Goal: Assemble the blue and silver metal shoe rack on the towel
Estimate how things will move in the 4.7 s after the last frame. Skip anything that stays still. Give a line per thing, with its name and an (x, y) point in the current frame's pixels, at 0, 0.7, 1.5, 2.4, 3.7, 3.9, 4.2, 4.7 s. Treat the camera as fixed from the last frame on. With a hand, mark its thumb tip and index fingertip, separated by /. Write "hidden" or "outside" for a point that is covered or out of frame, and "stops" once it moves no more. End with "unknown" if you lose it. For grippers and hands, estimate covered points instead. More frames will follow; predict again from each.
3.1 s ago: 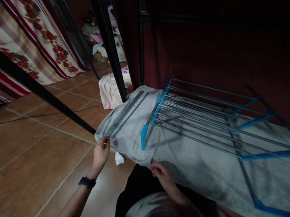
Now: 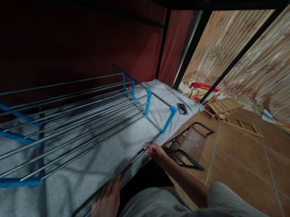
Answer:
silver metal rod: (133, 165) (130, 163) (129, 164) (127, 169) (126, 169) (124, 171) (123, 171) (119, 174)
left hand: (114, 187)/(119, 177) (113, 182)/(118, 172) (121, 175)/(122, 168) (126, 176)/(130, 166) (129, 173)/(132, 163) (131, 174)/(136, 162) (133, 176)/(133, 163) unknown
right hand: (149, 146)/(148, 146) (147, 145)/(146, 145) (164, 138)/(164, 138) (165, 136)/(167, 133) (150, 150)/(149, 147) (90, 202)/(79, 212) outside outside

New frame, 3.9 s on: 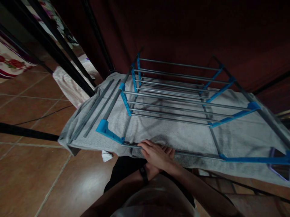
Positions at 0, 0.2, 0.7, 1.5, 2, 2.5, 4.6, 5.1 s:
silver metal rod: (172, 152) (171, 152) (170, 152) (171, 151) (172, 151) (171, 150) (164, 146) (164, 148)
right hand: (145, 147)/(139, 146) (128, 151)/(126, 148) (127, 149)/(124, 148) (126, 147)/(124, 146) (127, 147)/(124, 146) (126, 147)/(125, 146) (169, 153)/(171, 150) (169, 152)/(170, 150)

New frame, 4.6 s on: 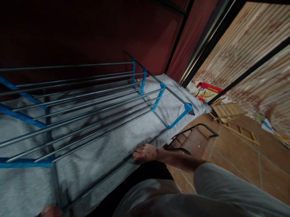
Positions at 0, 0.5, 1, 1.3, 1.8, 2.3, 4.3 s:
silver metal rod: (127, 160) (128, 161) (132, 157) (132, 158) (133, 158) (134, 157) (127, 159)
right hand: (134, 162)/(135, 157) (134, 161)/(135, 157) (135, 161)/(137, 158) (134, 161)/(136, 158) (133, 162)/(136, 159) (133, 162)/(135, 158) (155, 141)/(151, 141)

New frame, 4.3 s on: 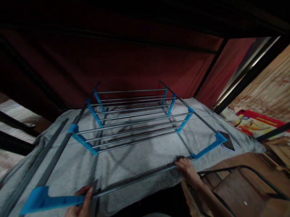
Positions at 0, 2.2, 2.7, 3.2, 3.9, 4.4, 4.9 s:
silver metal rod: hidden (31, 176) (37, 175) (49, 183) (58, 172) (55, 173) (45, 152)

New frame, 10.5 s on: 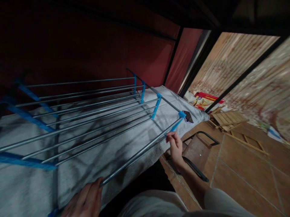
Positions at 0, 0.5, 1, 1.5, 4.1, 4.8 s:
silver metal rod: (142, 153) (139, 154) (138, 157) (136, 160) (127, 156) (132, 153)
blue and silver shoe rack: (105, 118) (105, 118) (105, 118) (105, 118) (105, 118) (111, 122)
right hand: (169, 137)/(166, 138) (146, 152)/(140, 149) (147, 153)/(141, 150) (149, 153)/(143, 151) (132, 159)/(119, 159) (137, 155)/(119, 158)

